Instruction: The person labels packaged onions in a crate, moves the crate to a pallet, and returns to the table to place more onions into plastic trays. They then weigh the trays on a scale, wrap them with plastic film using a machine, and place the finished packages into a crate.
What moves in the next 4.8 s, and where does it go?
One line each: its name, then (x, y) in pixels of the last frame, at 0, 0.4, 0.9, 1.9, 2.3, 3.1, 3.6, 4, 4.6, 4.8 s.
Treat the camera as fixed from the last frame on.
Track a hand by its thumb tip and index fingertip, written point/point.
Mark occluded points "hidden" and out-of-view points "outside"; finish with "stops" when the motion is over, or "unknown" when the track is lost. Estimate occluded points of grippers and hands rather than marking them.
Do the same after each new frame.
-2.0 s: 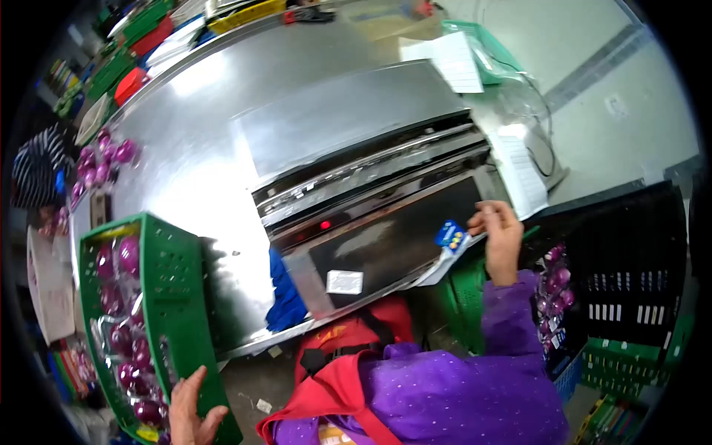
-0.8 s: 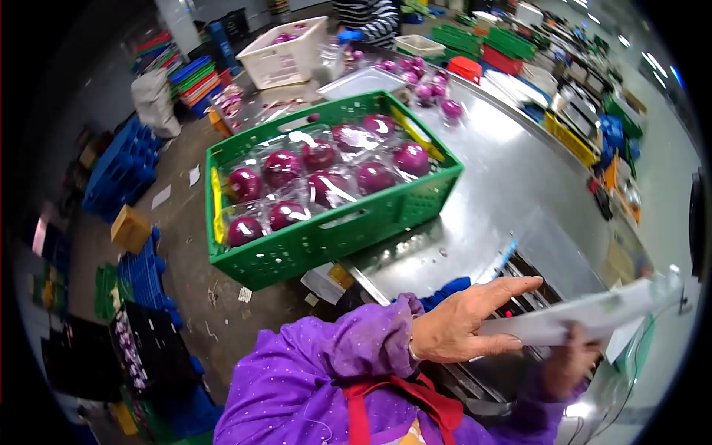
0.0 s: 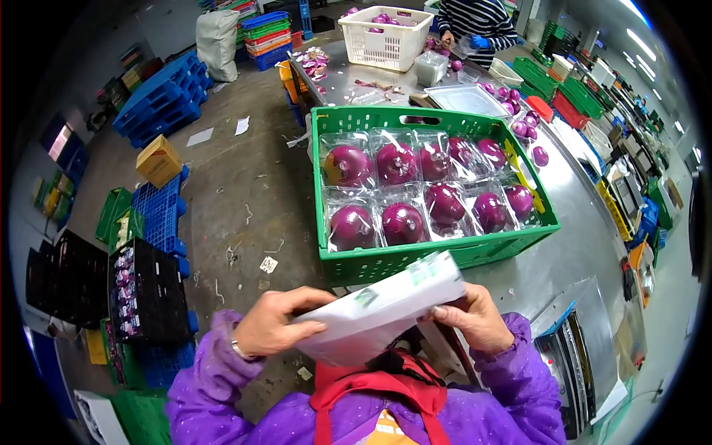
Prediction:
green crate of packaged onions: (428, 195) (428, 195) (421, 203) (457, 249) (466, 245) stops
white label backing sheet: (378, 311) (257, 323) (223, 163) (382, 53) (362, 42) (409, 43) (448, 49) (462, 57) (450, 59) (450, 61)
small green and white label sticker: hidden hidden hidden hidden (414, 64) (468, 82) (547, 206) hidden hidden hidden
small green and white label sticker: hidden hidden hidden hidden (412, 65) (446, 74) (465, 89) (478, 94) (474, 91) (471, 94)
left hand: (323, 328)/(333, 301) (201, 359)/(196, 340) (179, 195)/(177, 185) (338, 49)/(348, 39) (368, 48)/(376, 44) (421, 50)/(429, 51) (444, 60)/(452, 63) (461, 70)/(468, 74) stops
right hand: (437, 310)/(426, 296) (473, 258)/(469, 256) (310, 228)/(335, 207) (397, 308)/(408, 295) (381, 98)/(399, 76) (461, 69)/(464, 70) (547, 200)/(548, 207) (548, 202)/(554, 213) (468, 87)/(478, 92) (473, 94)/(476, 94)

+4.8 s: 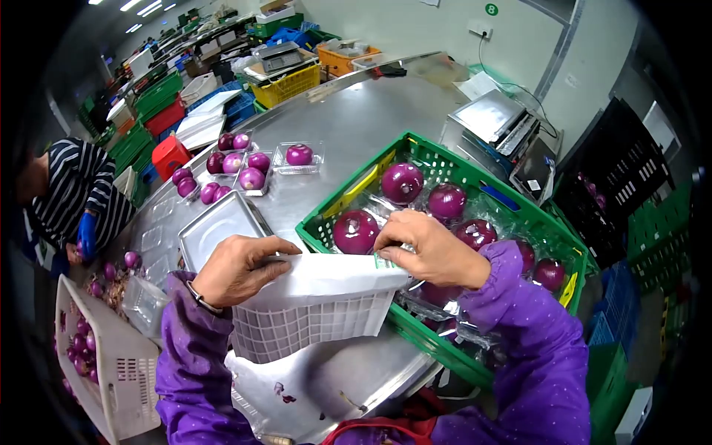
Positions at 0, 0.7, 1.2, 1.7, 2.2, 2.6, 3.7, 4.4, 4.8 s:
white label backing sheet: (315, 303) (340, 297) (338, 310) (343, 319) (360, 335) (363, 340) (377, 349) (383, 357) (366, 362)
small green and white label sticker: (387, 258) (447, 208) (462, 193) (486, 195) (499, 207) (498, 207) (489, 212) hidden hidden
left hand: (285, 270)/(293, 254) (307, 257)/(314, 246) (301, 273)/(313, 257) (302, 283)/(314, 270) (320, 298)/(329, 284) (323, 302)/(331, 288) (335, 315)/(342, 300) (337, 330)/(343, 312) (317, 336)/(322, 317)
right hand: (386, 253)/(384, 247) (456, 204)/(450, 199) (463, 186)/(465, 187) (489, 189)/(489, 188) (500, 200)/(499, 199) (497, 201)/(497, 200) (490, 205)/(490, 202) (470, 181)/(470, 186) (463, 178)/(463, 182)

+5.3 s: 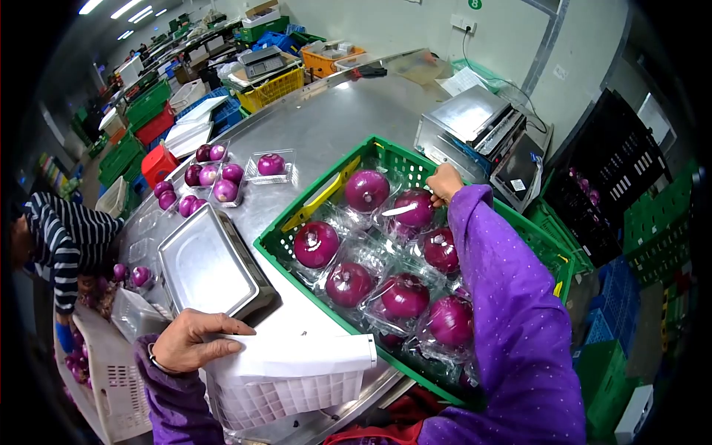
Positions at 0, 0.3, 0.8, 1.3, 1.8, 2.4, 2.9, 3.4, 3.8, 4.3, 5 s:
white label backing sheet: (287, 378) (281, 376) (276, 379) (269, 379) (267, 378) (267, 379) (267, 380) (268, 380) (268, 381) (263, 382) (260, 380)
left hand: (242, 349)/(248, 333) (236, 348)/(243, 332) (232, 352)/(238, 337) (227, 353)/(232, 339) (225, 351)/(232, 336) unknown
right hand: (430, 181)/(433, 186) (434, 179)/(433, 183) (427, 175)/(431, 177) (416, 173)/(422, 171) (415, 176)/(419, 170) (414, 184)/(416, 179) (426, 180)/(430, 181) (430, 179)/(431, 183) (421, 184)/(424, 184) (429, 178)/(431, 183) (434, 180)/(434, 186)

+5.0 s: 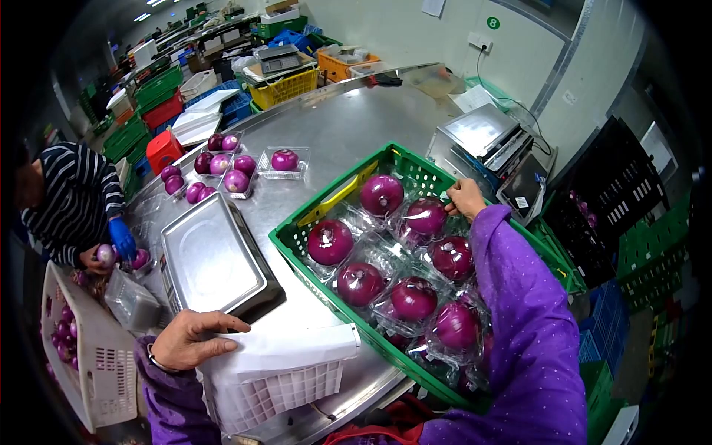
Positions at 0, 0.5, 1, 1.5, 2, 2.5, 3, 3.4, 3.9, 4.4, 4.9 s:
white label backing sheet: (276, 373) (269, 374) (264, 375) (263, 375) (264, 376) (262, 379) (259, 382) (258, 384) (258, 379) (267, 383) (259, 383)
left hand: (237, 347)/(244, 328) (233, 352)/(238, 333) (230, 352)/(235, 334) (231, 353)/(236, 335) (232, 355)/(237, 337) (230, 357)/(235, 337) (228, 361)/(233, 343) (228, 362)/(233, 343) (230, 360)/(234, 341) (225, 369)/(232, 346) (222, 370)/(227, 349)
right hand: (449, 190)/(448, 196) (441, 195)/(444, 194) (443, 204)/(445, 201) (443, 210)/(445, 207) (449, 204)/(449, 203) (450, 196)/(449, 197) (446, 187)/(448, 190) (443, 188)/(443, 187) (440, 182)/(442, 180) (433, 181)/(430, 176) (408, 176)/(409, 176)

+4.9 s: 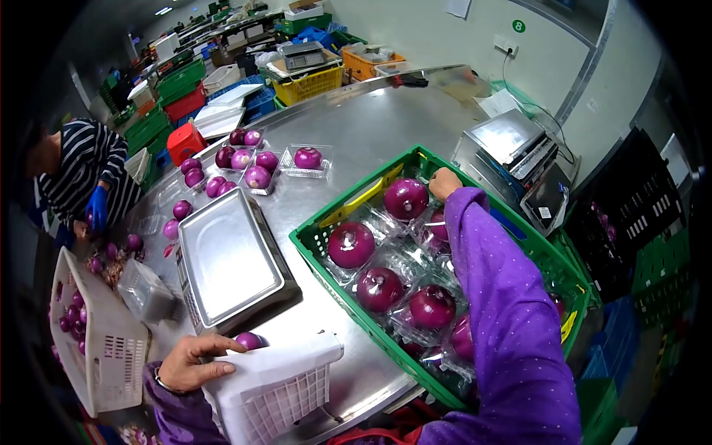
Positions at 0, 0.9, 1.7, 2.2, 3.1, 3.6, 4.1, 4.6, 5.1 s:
white label backing sheet: (270, 386) (258, 371) (250, 363) (250, 362) (248, 368) (249, 367) (251, 366) (246, 365) (248, 360)
left hand: (233, 371)/(240, 350) (231, 357)/(238, 336) (228, 351)/(236, 332) (228, 349)/(237, 331) (226, 355)/(232, 337) (227, 353)/(234, 336) (229, 353)/(237, 335) (226, 353)/(233, 335) (229, 347)/(237, 331)
right hand: (433, 180)/(434, 181) (429, 166)/(436, 167) (425, 163)/(432, 165) (426, 163)/(428, 166) (434, 167)/(433, 168) (431, 170)/(434, 174) (427, 164)/(429, 167) (422, 158)/(425, 164) (420, 158)/(423, 163)

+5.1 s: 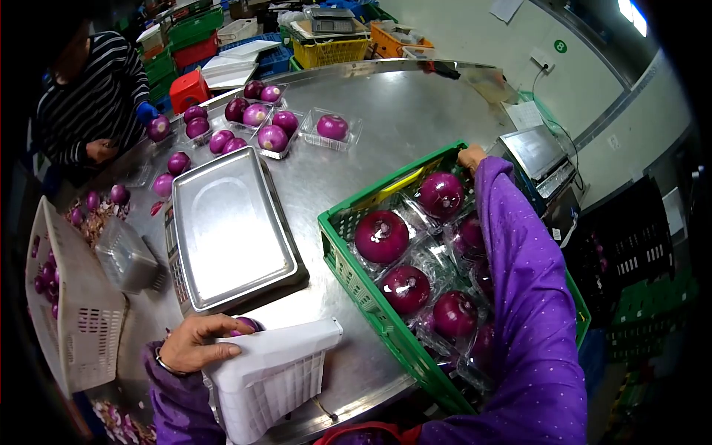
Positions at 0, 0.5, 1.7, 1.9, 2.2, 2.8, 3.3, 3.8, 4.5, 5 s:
white label backing sheet: (268, 374) (267, 370) (269, 375) (269, 375) (267, 374) (280, 381) (245, 346) stops
left hand: (240, 353)/(248, 331) (239, 350)/(246, 329) (238, 356)/(246, 335) (237, 356)/(245, 336) (238, 354)/(246, 335) (259, 355)/(266, 341) (381, 238)/(389, 216) (456, 178)/(464, 171) (463, 174)/(462, 171) (463, 173)/(462, 170)
right hand: (459, 155)/(459, 160) (456, 156)/(459, 157) (462, 174)/(464, 177) (463, 174)/(464, 178) (467, 173)/(467, 176) (471, 167)/(470, 170) (473, 171)/(471, 172) (470, 177)/(470, 180) stops

